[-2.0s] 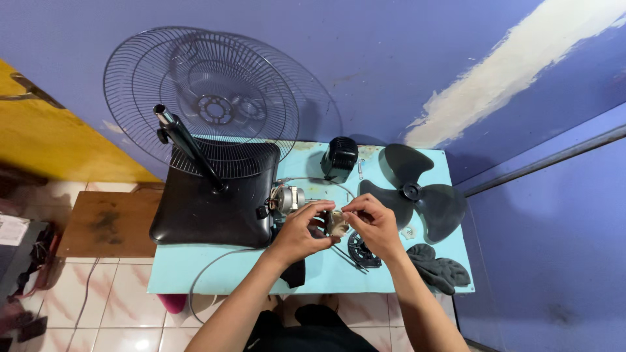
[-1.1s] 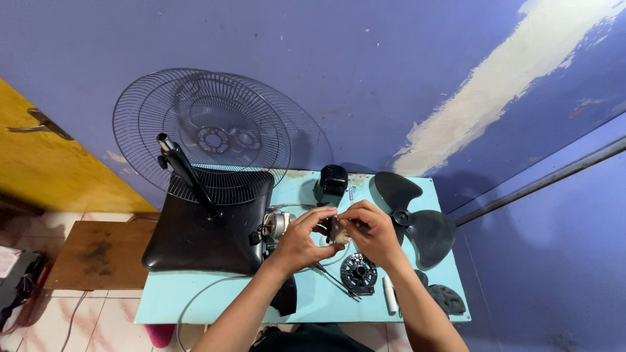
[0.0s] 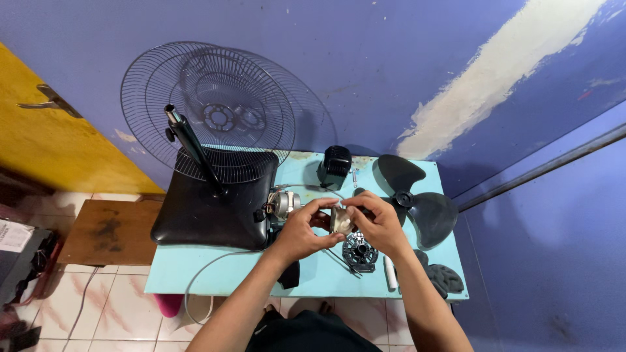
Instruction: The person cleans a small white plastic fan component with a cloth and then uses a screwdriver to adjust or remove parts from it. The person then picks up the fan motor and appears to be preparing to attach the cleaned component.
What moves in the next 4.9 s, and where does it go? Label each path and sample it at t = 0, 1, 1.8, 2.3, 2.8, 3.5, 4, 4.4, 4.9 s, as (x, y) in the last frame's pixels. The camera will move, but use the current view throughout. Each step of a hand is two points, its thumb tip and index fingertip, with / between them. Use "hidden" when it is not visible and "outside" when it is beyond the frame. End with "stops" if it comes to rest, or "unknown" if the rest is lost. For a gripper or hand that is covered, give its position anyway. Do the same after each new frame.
small white plastic fan gearbox: (340, 219) (321, 220) (337, 224) (338, 226) (338, 229) (341, 234) (343, 235) (337, 230) (325, 219)
long screwdriver with dark red handle: (335, 255) (337, 255) (412, 177) (410, 178) (381, 175) (380, 190) (385, 194) (383, 197) (386, 193)
left hand: (344, 239)/(339, 201) (325, 237)/(320, 204) (340, 244)/(337, 210) (341, 244)/(338, 211) (341, 246)/(341, 212) (342, 250)/(342, 217) (343, 251)/(345, 216) (340, 247)/(338, 215) (316, 223)/(332, 204)
right hand: (350, 209)/(343, 204) (328, 241)/(325, 237) (400, 184)/(402, 173) (395, 186)/(398, 173) (373, 186)/(375, 163) (375, 194)/(385, 173) (374, 198)/(385, 184) (370, 202)/(378, 201) (375, 193)/(420, 166)

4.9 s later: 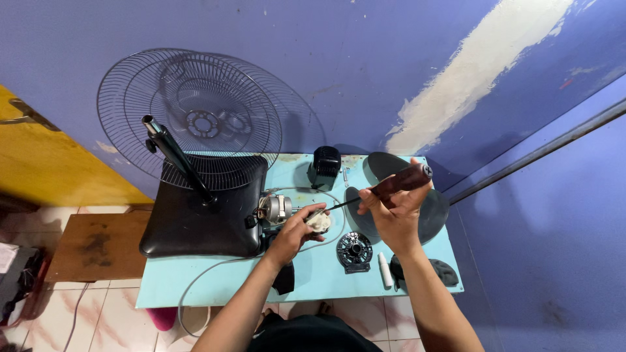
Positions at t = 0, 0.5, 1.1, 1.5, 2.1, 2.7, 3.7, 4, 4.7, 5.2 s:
small white plastic fan gearbox: (318, 222) (312, 221) (287, 206) (283, 206) (285, 202) (286, 205) (283, 206) (280, 207) (284, 201) (285, 205)
long screwdriver with dark red handle: (377, 193) (384, 185) (371, 202) (347, 233) (337, 249) (344, 241) (350, 228) (348, 227) (356, 222) (359, 223)
left hand: (309, 227)/(324, 206) (321, 232)/(318, 218) (290, 212)/(284, 199) (271, 196)/(276, 188) (270, 188)/(273, 187) (270, 192)/(273, 191) (269, 198)/(269, 194) (265, 201)/(264, 197) (269, 196)/(269, 192) (271, 201)/(269, 196)
right hand: (365, 193)/(408, 163) (380, 184)/(396, 163) (388, 201)/(402, 187) (363, 244)/(359, 232) (350, 263)/(353, 251) (360, 250)/(368, 244) (379, 236)/(378, 228) (382, 235)/(389, 225) (398, 225)/(401, 222) (397, 220)/(397, 220)

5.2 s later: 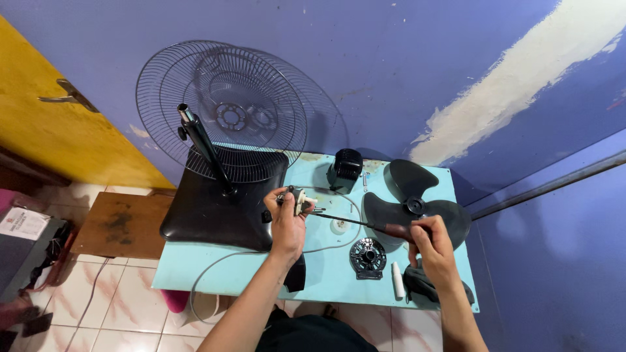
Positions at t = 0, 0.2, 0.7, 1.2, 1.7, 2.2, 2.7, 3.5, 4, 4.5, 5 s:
small white plastic fan gearbox: (301, 201) (299, 200) (295, 200) (299, 201) (301, 204) (302, 204) (302, 206) (302, 206) (302, 206) (306, 201) (303, 215)
long screwdriver with dark red handle: (374, 227) (370, 226) (366, 226) (368, 226) (370, 227) (372, 229) (372, 230) (373, 227) (370, 228) (422, 229) (366, 234)
left hand: (287, 196)/(286, 191) (284, 195)/(282, 189) (280, 193)/(279, 188) (283, 194)/(282, 190) (287, 196)/(286, 192) (288, 197)/(288, 193) (288, 200)/(287, 195) (287, 199)/(285, 194) (289, 200)/(288, 195) (293, 199)/(291, 195) (299, 218)/(295, 207)
right hand: (413, 228)/(413, 227) (409, 235)/(410, 227) (400, 233)/(403, 226) (405, 233)/(407, 224) (411, 227)/(412, 224) (413, 234)/(417, 228) (411, 235)/(414, 226) (405, 242)/(414, 232) (404, 235)/(410, 230) (428, 231)/(434, 217) (358, 232)/(366, 215)

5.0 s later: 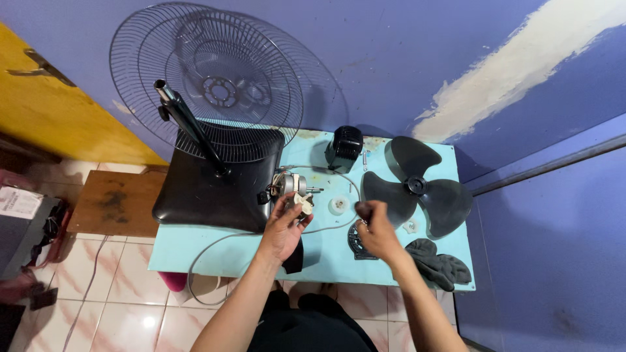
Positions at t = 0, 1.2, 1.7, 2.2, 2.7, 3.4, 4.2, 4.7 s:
small white plastic fan gearbox: (302, 204) (315, 215) (311, 216) (333, 213) (344, 216) (352, 217) (345, 225) (343, 220)
long screwdriver with dark red handle: (368, 221) (352, 253) stops
left hand: (298, 208)/(294, 195) (321, 229)/(315, 209) (330, 226)/(302, 206) (341, 231)/(330, 197) (355, 236)/(339, 202) (364, 237)/(342, 205) (355, 240)/(333, 217) (351, 237)/(333, 212)
right hand: (360, 220)/(369, 203) (336, 222)/(339, 220) (340, 217)/(341, 217) (351, 228)/(352, 221) (362, 231)/(362, 224) (371, 229)/(371, 223) (361, 231)/(361, 228) (362, 228)/(361, 224)

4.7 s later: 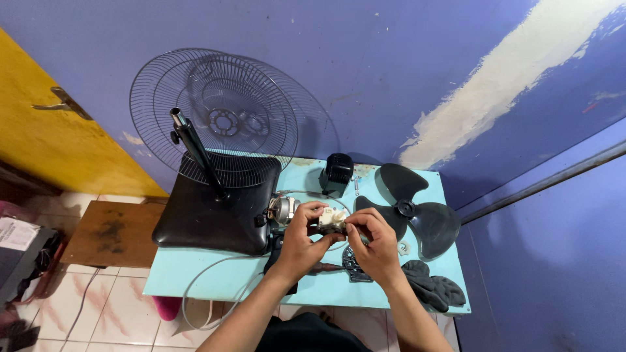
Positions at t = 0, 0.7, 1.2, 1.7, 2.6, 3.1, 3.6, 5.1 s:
small white plastic fan gearbox: (332, 220) (341, 208) (343, 207) (338, 220) (301, 224) (294, 225) (303, 225) (313, 222)
long screwdriver with dark red handle: (345, 268) (345, 268) (345, 268) (345, 268) (345, 268) (342, 254) (413, 207) (365, 194)
left hand: (339, 235)/(323, 213) (349, 223)/(332, 203) (350, 223)/(333, 204) (345, 232)/(325, 216) (312, 238)/(304, 213) (305, 235)/(300, 216) (319, 234)/(313, 216) (330, 234)/(323, 215)
right hand: (348, 226)/(348, 223) (360, 215)/(358, 213) (361, 217)/(359, 214) (354, 226)/(353, 222) (336, 269)/(332, 265) (333, 256)/(333, 250) (417, 212)/(421, 198) (367, 197)/(368, 178)

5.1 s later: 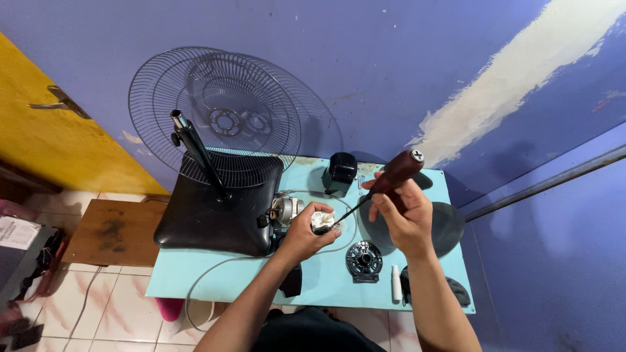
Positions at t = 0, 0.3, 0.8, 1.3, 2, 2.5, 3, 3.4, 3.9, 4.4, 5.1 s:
right hand: (378, 196)/(378, 177) (376, 201)/(379, 175) (375, 199)/(378, 180) (370, 197)/(387, 180) (374, 199)/(389, 181) (376, 203)/(391, 179) (381, 199)/(382, 178) (380, 199)/(384, 179) (374, 195)/(394, 180) (374, 198)/(390, 182) (376, 202)/(376, 178)

